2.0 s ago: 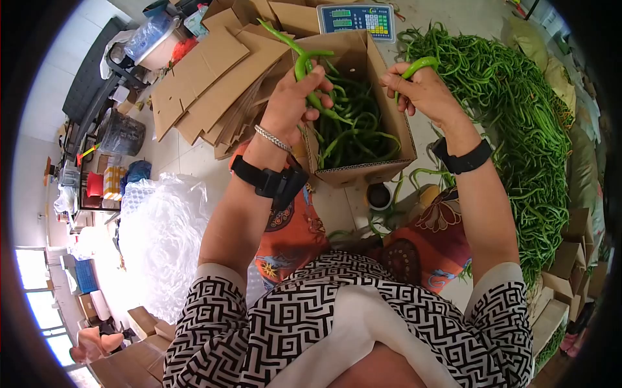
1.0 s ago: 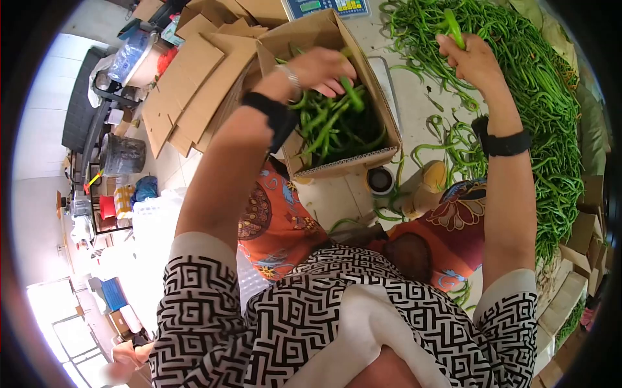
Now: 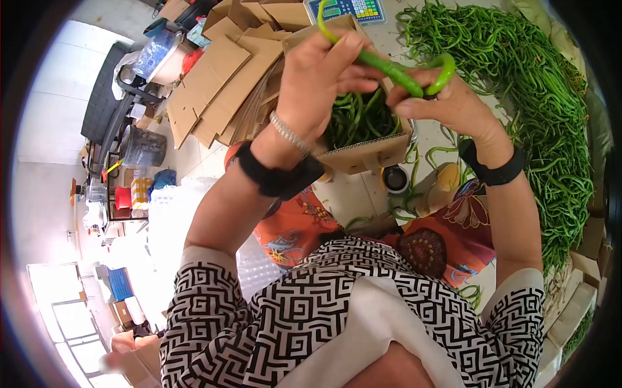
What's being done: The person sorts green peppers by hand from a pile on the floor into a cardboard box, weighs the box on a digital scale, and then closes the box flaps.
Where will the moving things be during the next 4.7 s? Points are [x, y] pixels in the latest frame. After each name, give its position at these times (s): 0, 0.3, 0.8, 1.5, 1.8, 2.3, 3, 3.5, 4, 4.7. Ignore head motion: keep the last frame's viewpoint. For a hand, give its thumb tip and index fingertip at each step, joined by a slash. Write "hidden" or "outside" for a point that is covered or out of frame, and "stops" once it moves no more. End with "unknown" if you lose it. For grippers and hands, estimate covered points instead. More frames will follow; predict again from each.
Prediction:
hooked green pepper: [446, 70] [535, 72] [490, 52] [419, 37] [414, 28] [352, 77] [324, 107] stops
long tapered green pepper: [381, 64] [505, 62] hidden hidden hidden hidden hidden hidden hidden hidden
left hand: [351, 38]/[362, 43] [336, 60]/[333, 51] [350, 88]/[334, 87] [334, 98]/[338, 100] [340, 116]/[348, 120] [333, 136]/[334, 130] [297, 101]/[300, 89] [332, 102]/[342, 101] [267, 114]/[261, 98] [281, 136]/[273, 110]
right hand: [404, 100]/[401, 94] [512, 91]/[516, 90] [524, 301]/[519, 316] [413, 43]/[420, 38] [402, 34]/[412, 35] [386, 54]/[365, 40] [563, 163]/[561, 152] [485, 234]/[482, 233] [499, 167]/[502, 167] [500, 190]/[511, 194]

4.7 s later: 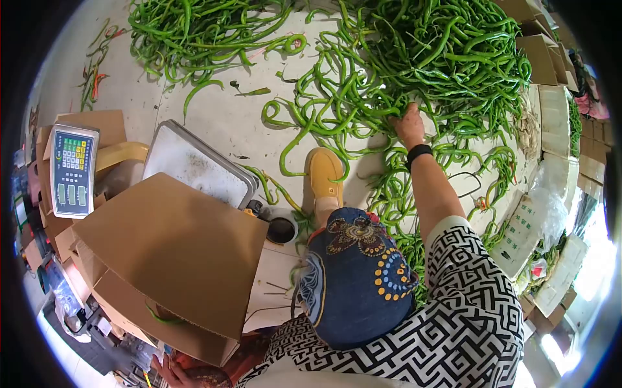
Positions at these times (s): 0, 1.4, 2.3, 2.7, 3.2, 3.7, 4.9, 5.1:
handful of green peppers: [408, 99] [453, 129] [405, 121] [388, 124] [388, 124] [388, 124] hidden hidden
bunch of thick green peppers: hidden hidden hidden hidden hidden [406, 146] [387, 135] [383, 126]
left hand: [193, 374]/[167, 357] [185, 363]/[167, 356] [196, 362]/[167, 348] [187, 362]/[168, 351] [198, 359]/[174, 350] [200, 371]/[174, 358] [192, 374]/[176, 364] [199, 377]/[179, 366]
right hand: [392, 116]/[408, 107] [451, 144]/[458, 136] [403, 135]/[422, 117] [451, 113]/[456, 110] [448, 147]/[457, 143] [441, 146]/[442, 142] [394, 158]/[405, 126] [396, 148]/[401, 114]

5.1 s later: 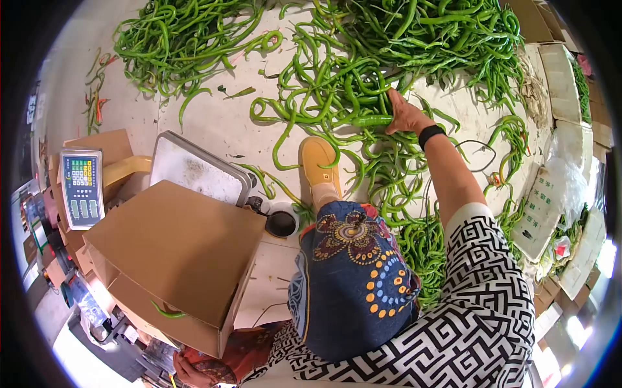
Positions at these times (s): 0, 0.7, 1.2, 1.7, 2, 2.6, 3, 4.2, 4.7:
bunch of thick green peppers: [373, 107] [370, 102] [371, 72] hidden hidden [156, 302] [176, 290] stops
left hand: [195, 365]/[180, 356] [178, 361]/[176, 355] [191, 373]/[187, 367] [196, 380]/[191, 376] [196, 381]/[193, 378] [197, 379]/[194, 375] [196, 378]/[193, 374] [158, 296]/[151, 289] [191, 310]/[192, 301]
right hand: [389, 127]/[389, 91] [385, 137]/[392, 98] [400, 172]/[427, 117] unknown

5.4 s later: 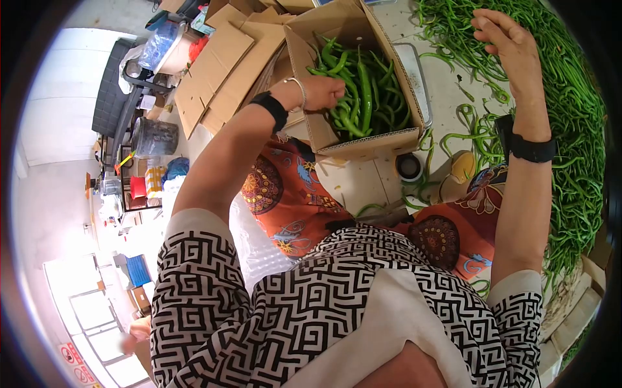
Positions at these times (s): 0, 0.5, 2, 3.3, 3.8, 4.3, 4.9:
curved green pepper: [348, 121] [349, 91] hidden hidden hidden hidden hidden
long wavy green pepper: hidden hidden hidden [320, 22] [317, 47] [297, 35] hidden
left hand: [332, 103]/[332, 97] [330, 71]/[329, 66] [526, 132]/[542, 111] [304, 28]/[320, 26] [314, 58]/[335, 35] [299, 45]/[311, 38] [364, 64]/[353, 49]
right hand: [486, 22]/[477, 13] [472, 27]/[464, 20] [391, 51]/[391, 44] [418, 53]/[411, 51] [401, 99]/[390, 82] [473, 37]/[461, 29] unknown

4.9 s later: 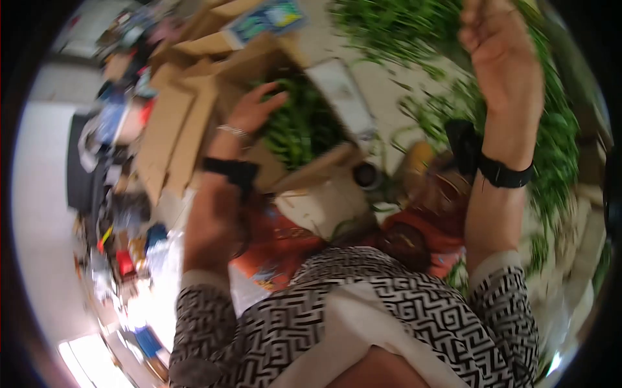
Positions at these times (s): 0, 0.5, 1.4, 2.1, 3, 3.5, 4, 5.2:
bunch of curly green peppers: hidden [473, 191] [498, 175] [478, 179] [460, 181] [475, 196] [473, 201] [452, 171]
left hand: [282, 98]/[273, 85] [297, 87]/[299, 73] [223, 161]/[211, 151] [209, 176]/[202, 166] [210, 175]/[207, 173] [208, 176]/[205, 176] [207, 176]/[204, 178] [204, 179]/[204, 182]
right hand: [509, 22]/[490, 2] [487, 218]/[485, 216] [495, 182]/[495, 185] [474, 186]/[479, 190] [457, 198]/[465, 180] [471, 212]/[482, 207] [471, 211]/[483, 210] [444, 181]/[457, 180]

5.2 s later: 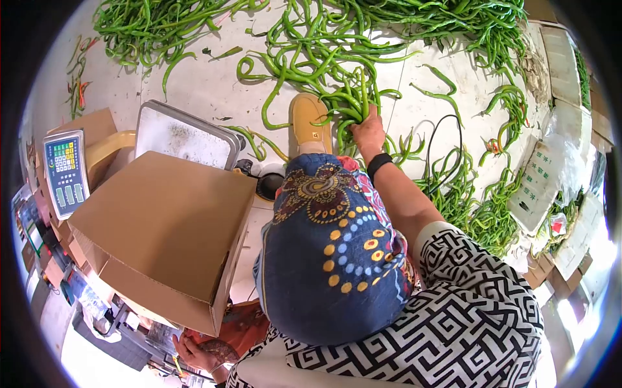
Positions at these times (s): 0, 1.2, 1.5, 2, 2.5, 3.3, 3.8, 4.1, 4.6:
bunch of curly green peppers: [356, 101] outside [149, 333] [162, 333] [161, 324] [138, 276] hidden hidden hidden
few long green peppers: hidden hidden hidden hidden hidden [263, 83] [267, 70] [339, 48] [359, 60]
left hand: [182, 340]/[183, 334] [197, 353]/[191, 350] [199, 355]/[192, 351] [197, 352]/[192, 348] [147, 338]/[134, 323] [138, 322]/[129, 306] [170, 332]/[167, 324] [169, 331]/[163, 323] [180, 335]/[168, 325]

